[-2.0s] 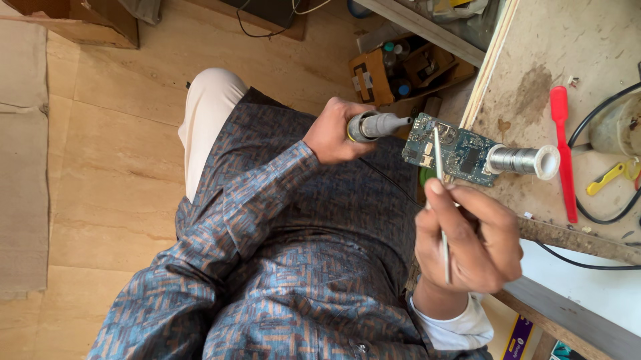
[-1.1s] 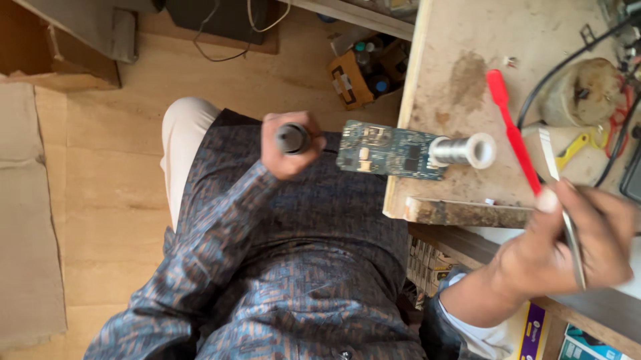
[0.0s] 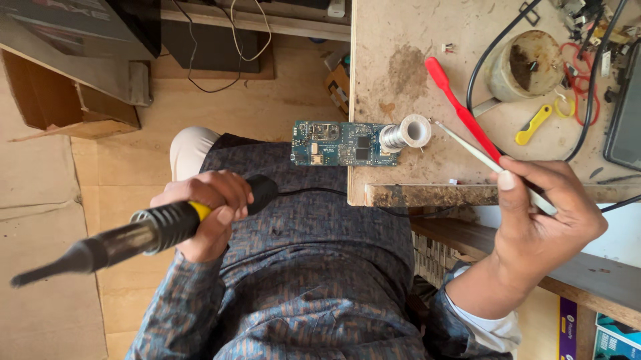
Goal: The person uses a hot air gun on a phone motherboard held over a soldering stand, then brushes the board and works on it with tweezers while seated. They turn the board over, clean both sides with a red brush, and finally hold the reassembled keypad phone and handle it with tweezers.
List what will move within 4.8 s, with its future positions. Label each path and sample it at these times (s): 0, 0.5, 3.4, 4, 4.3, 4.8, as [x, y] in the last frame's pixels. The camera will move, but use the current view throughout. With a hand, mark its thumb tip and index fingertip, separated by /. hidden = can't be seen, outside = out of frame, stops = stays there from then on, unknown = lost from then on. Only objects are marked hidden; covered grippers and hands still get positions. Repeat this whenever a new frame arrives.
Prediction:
hot air gun: [168, 225] [134, 308] hidden hidden hidden hidden
metal tweezers: [498, 170] [479, 143] [450, 118] stops
blue phone motherboard: [345, 144] [345, 144] [345, 144] [345, 144] [345, 144] [351, 125]
spool of solder wire: [404, 135] [404, 135] [404, 135] [391, 121] [391, 123] [420, 112]
left hand: [229, 213]/[223, 215] [241, 308]/[230, 299] [325, 280]/[328, 267] [281, 157]/[271, 120] [285, 156]/[277, 135] [298, 149]/[293, 137]
right hand: [504, 164]/[511, 158] [457, 162]/[467, 149] outside [375, 138]/[395, 86] [378, 139]/[392, 94] [403, 123]/[429, 88]

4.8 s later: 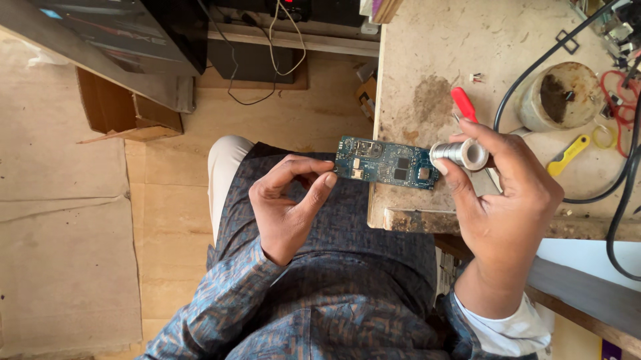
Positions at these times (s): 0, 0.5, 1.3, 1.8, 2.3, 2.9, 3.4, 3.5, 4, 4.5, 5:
blue phone motherboard: [387, 163] [407, 158] [411, 155] [411, 155] [417, 154] [447, 130] [445, 157] [438, 169] [381, 240] [334, 252] [264, 228]
spool of solder wire: [459, 154] [466, 130] [458, 121] stops
left hand: [332, 176]/[328, 165] [351, 165]/[349, 155] [307, 189]/[305, 183] [308, 195]/[307, 190] [320, 207]/[320, 200] [321, 207]/[322, 201] [334, 219]/[335, 213] [341, 224]/[344, 215] [365, 307]/[393, 240] [315, 316]/[370, 269] [268, 264]/[287, 224]
right hand: [440, 158]/[468, 125] [446, 135]/[469, 95] [451, 201]/[472, 163] [440, 198]/[469, 146] [450, 188]/[461, 154] [490, 151]/[496, 145] [504, 183]/[505, 178] [500, 199]/[499, 192] [438, 278]/[430, 261] [378, 288]/[382, 267] [393, 261]/[396, 251]

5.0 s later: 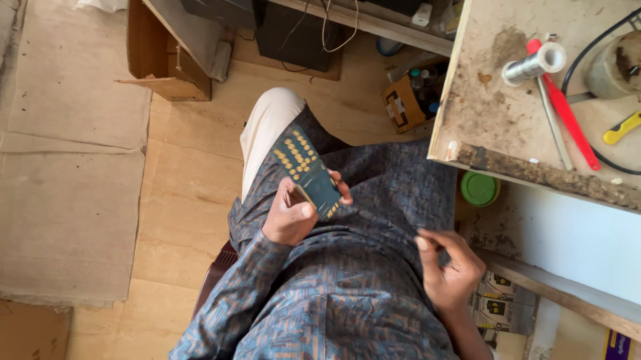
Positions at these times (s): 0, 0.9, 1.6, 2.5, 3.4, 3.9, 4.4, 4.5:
blue phone motherboard: [309, 174] [342, 163] [417, 288] outside outside outside outside outside
red brush: [564, 108] [564, 108] [564, 108] hidden hidden hidden hidden [625, 152]
left hand: [309, 207]/[329, 177] [336, 196]/[344, 166] [385, 343]/[400, 297] outside outside/[315, 342] outside/[305, 332] outside/[328, 313] outside/[326, 305]
right hand: [421, 237]/[424, 228] [446, 321]/[473, 308] [448, 309]/[461, 282] outside [540, 205]/[549, 189] unknown

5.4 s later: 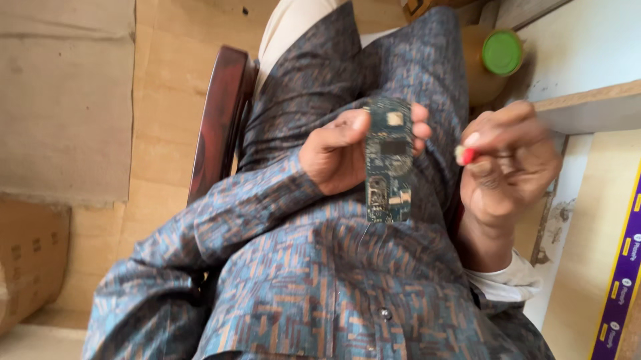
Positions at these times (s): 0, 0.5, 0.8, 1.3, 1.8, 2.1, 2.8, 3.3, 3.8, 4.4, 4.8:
blue phone motherboard: [388, 160] [381, 182] [378, 185] [384, 183] [382, 184] [386, 181] [385, 184] [383, 182] [385, 187] [383, 182] [377, 173]
red brush: [471, 155] [431, 182] [426, 182] [439, 173] [423, 182] [425, 181] [489, 187] [447, 191] [429, 161] [505, 165] [462, 191]
left hand: [357, 118]/[411, 116] [361, 157]/[401, 153] [357, 162]/[397, 159] [363, 165]/[405, 151] [358, 166]/[396, 156] [365, 167]/[403, 163] [359, 161]/[400, 146] [357, 160]/[398, 146] [364, 167]/[399, 153] [356, 163]/[400, 147] [347, 146]/[396, 133]
right hand: [481, 163]/[482, 143] [392, 197]/[403, 196] [390, 191]/[399, 191] [393, 178]/[398, 186] [397, 196]/[406, 202] [387, 188]/[391, 196] [477, 192]/[485, 186] [434, 197]/[445, 192] [379, 176]/[384, 181] [525, 187]/[502, 160] [430, 203]/[438, 176]

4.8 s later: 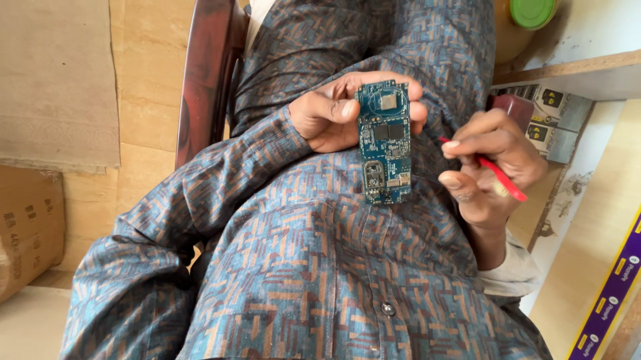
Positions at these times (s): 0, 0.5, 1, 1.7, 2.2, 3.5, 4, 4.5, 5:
blue phone motherboard: [386, 142] [387, 119] [401, 108] [555, 57] [551, 55] outside outside [603, 53] [462, 110]
red brush: [486, 165] [476, 176] [493, 185] [622, 233] [606, 233] outside [610, 141] outside [623, 158]
left hand: [350, 109]/[410, 93] [343, 76]/[407, 57] [349, 67]/[434, 55] outside outside outside outside [488, 118]/outside [371, 98]/[496, 2]
right hand: [447, 179]/[457, 147] [414, 190]/[440, 162] [435, 185]/[459, 171] [525, 208]/[575, 196] [511, 216]/[562, 196] outside [630, 170]/outside [550, 130]/outside [484, 149]/[581, 51]

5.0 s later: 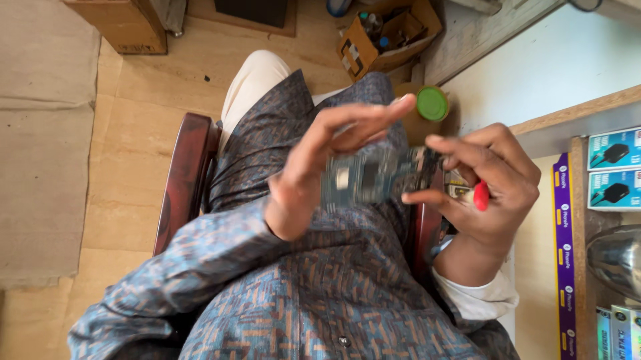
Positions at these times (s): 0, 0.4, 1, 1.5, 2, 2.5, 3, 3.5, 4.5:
blue phone motherboard: [381, 177] [336, 215] [334, 192] [333, 188] [333, 188] [331, 187] [341, 198] [348, 209] [345, 214]
red brush: [481, 194] [416, 207] [429, 167] [374, 167] [364, 168] [369, 161] [397, 178] [424, 196] [415, 198]
left hand: [308, 172]/[374, 116] [342, 181]/[364, 241] [321, 169]/[354, 207] [323, 167]/[352, 206] [320, 164]/[351, 201] [315, 161]/[353, 192] [320, 163]/[364, 212] [330, 173]/[367, 226] [333, 178]/[368, 234]
right hand: [403, 202]/[435, 136] [369, 222]/[365, 174] [439, 162]/[429, 157] [366, 163]/[380, 164] [360, 161]/[375, 168] [379, 154]/[390, 158] [422, 182]/[397, 166] [399, 194]/[397, 192] [394, 194]/[395, 186]

